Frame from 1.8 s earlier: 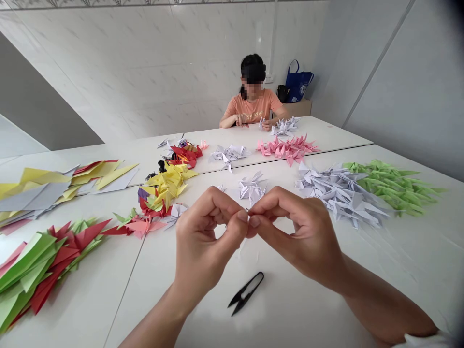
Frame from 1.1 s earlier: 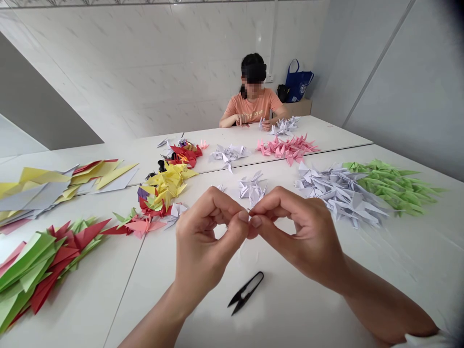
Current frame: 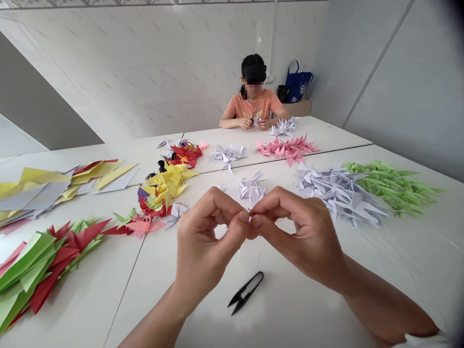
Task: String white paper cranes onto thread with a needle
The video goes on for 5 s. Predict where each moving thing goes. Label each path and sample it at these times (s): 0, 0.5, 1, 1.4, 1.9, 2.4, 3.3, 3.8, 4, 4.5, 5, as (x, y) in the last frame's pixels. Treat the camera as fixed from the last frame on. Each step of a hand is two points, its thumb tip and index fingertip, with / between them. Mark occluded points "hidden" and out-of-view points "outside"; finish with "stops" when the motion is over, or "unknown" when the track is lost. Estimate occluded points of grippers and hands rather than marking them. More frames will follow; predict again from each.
sewing needle: (249, 215) (248, 214) (249, 214) hidden hidden hidden (247, 211) (258, 199) (258, 200) (256, 202) (255, 203)
white thread: (246, 241) (246, 241) (245, 241) (246, 241) (247, 241) (253, 214) (256, 208) (257, 201) (260, 204) (252, 214) (249, 206)
left hand: (243, 211)/(243, 228) (245, 211)/(243, 227) (245, 212)/(243, 227) (246, 212)/(244, 228) (247, 211)/(245, 225) (249, 213)/(248, 224) (248, 210)/(249, 220) (243, 198)/(242, 211) (250, 206)/(250, 217) (240, 209)/(251, 204) (258, 205)/(250, 213)
right hand: (249, 224)/(256, 229) (250, 223)/(257, 227) (250, 225)/(257, 228) (250, 228)/(257, 231) (249, 225)/(260, 233) (264, 215)/(256, 225) (266, 205)/(268, 214) (270, 194)/(274, 202) (281, 177)/(282, 191) (261, 192)/(265, 204) (256, 196)/(261, 205)

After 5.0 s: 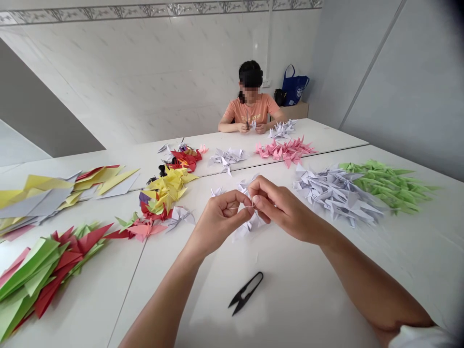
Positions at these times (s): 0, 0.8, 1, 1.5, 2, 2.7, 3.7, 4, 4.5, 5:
sewing needle: (252, 204) (250, 205) (250, 205) (252, 203) (254, 202) (262, 195) (248, 201) (251, 200) (267, 194) (281, 188)
left hand: (255, 206)/(248, 214) (232, 201)/(234, 212) (245, 212)/(246, 218) (244, 212)/(251, 221) (238, 206)/(242, 215) (232, 203)/(234, 212) (236, 197)/(239, 204) (235, 196)/(237, 204) (250, 204)/(244, 218) (250, 209)/(250, 226)
right hand: (253, 197)/(257, 206) (254, 201)/(250, 193) (254, 203)/(243, 202) (254, 202)/(253, 213) (260, 196)/(258, 206) (269, 183)/(270, 197) (250, 199)/(251, 206) (255, 200)/(257, 207) (260, 200)/(271, 203) (262, 200)/(273, 200)

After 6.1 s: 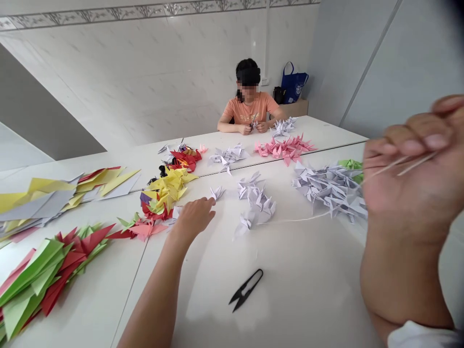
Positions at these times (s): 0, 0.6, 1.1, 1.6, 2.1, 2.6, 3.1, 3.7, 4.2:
sewing needle: hidden (451, 98) (359, 147) (295, 182) (248, 207) hidden hidden hidden hidden
white thread: (348, 193) (345, 180) (336, 203) (324, 234) (286, 234) (301, 245) (304, 246) stops
white paper crane: (244, 224) (244, 224) (244, 234) (238, 192) (224, 191) (240, 211) (249, 226) stops
white paper crane: (257, 198) (257, 198) (257, 198) (257, 198) (257, 198) (257, 198) (246, 207) (248, 201) (238, 187)
left hand: (213, 210)/(217, 207) (237, 205)/(239, 209) (249, 219)/(238, 222) (231, 197)/(234, 196) (229, 195)/(230, 199) (234, 213)/(238, 211) (236, 204)/(237, 200) (245, 216)/(237, 219) (232, 187)/(232, 193)
right hand: (435, 111)/(448, 115) (415, 116)/(411, 118) unknown

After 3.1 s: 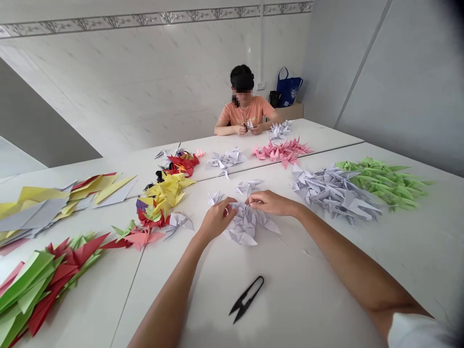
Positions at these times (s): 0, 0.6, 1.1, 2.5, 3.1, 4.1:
white thread: (304, 251) (306, 253) (306, 251) (306, 252) (302, 249) (295, 243)
white paper crane: (245, 213) (247, 207) (236, 194) (249, 203) (268, 176) (238, 189)
white paper crane: (266, 222) (266, 222) (266, 222) (265, 212) (285, 187) (262, 196)
left hand: (234, 209)/(236, 205) (244, 221)/(236, 224) (230, 193)/(230, 198) (254, 223)/(253, 215) (236, 209)/(239, 215) (231, 198)/(230, 198)
right hand: (252, 204)/(254, 209) (269, 188)/(271, 193) (261, 190)/(266, 195) (260, 195)/(268, 199) (267, 167)/(271, 177) (261, 180)/(265, 190)

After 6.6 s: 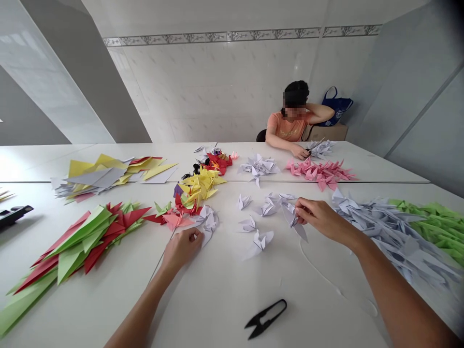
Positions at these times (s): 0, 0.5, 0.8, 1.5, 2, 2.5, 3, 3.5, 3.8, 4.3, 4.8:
sewing needle: hidden (294, 217) (311, 197) (314, 206) (308, 210) (289, 217) (289, 217) hidden hidden hidden hidden
white thread: (319, 271) (329, 278) (330, 266) (347, 267) (359, 284) (355, 281) (356, 282) (356, 284) (355, 286) (352, 287) (356, 286)
white paper crane: (297, 220) (286, 230) (293, 218) (283, 213) (265, 200) (269, 204) (272, 202) (283, 214) (286, 217) (289, 223) (287, 224)
left hand: (201, 234)/(197, 244) (229, 235)/(229, 231) (285, 223)/(285, 216) (273, 217)/(279, 218) (270, 201)/(267, 203) (271, 205)/(272, 209) (274, 205)/(273, 210) (277, 214)/(284, 213) (270, 218)/(282, 221) (270, 220)/(281, 224) (272, 219)/(277, 219)
right hand: (294, 207)/(300, 217) (293, 211)/(293, 221) (310, 200)/(304, 209) (317, 215)/(310, 224) (316, 212)/(316, 221) (299, 224)/(301, 235) (299, 225)/(303, 236) (296, 226)/(297, 234) (293, 226)/(292, 234) (292, 231)/(289, 211) (292, 229)/(283, 223)

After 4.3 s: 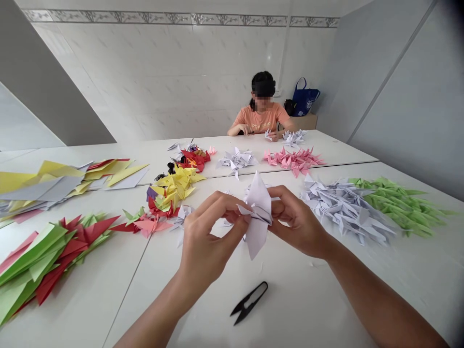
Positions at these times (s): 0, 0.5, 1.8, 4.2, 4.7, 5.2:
sewing needle: hidden hidden (234, 210) hidden (167, 209) (161, 213)
white thread: (312, 264) (316, 262) (322, 263) (236, 206) (246, 211) (242, 214)
white paper crane: (257, 215) (258, 216) (259, 215) (280, 217) stops
left hand: (240, 215)/(248, 218) (242, 214)/(246, 213) (239, 213)/(242, 208) (182, 186)/(187, 196) (176, 206)/(179, 215) (190, 213)/(194, 215)
right hand: (262, 222)/(257, 204) (263, 220)/(253, 215) (264, 216)/(255, 215) (278, 205)/(277, 200) (270, 206)/(267, 199) (276, 182)/(280, 184)

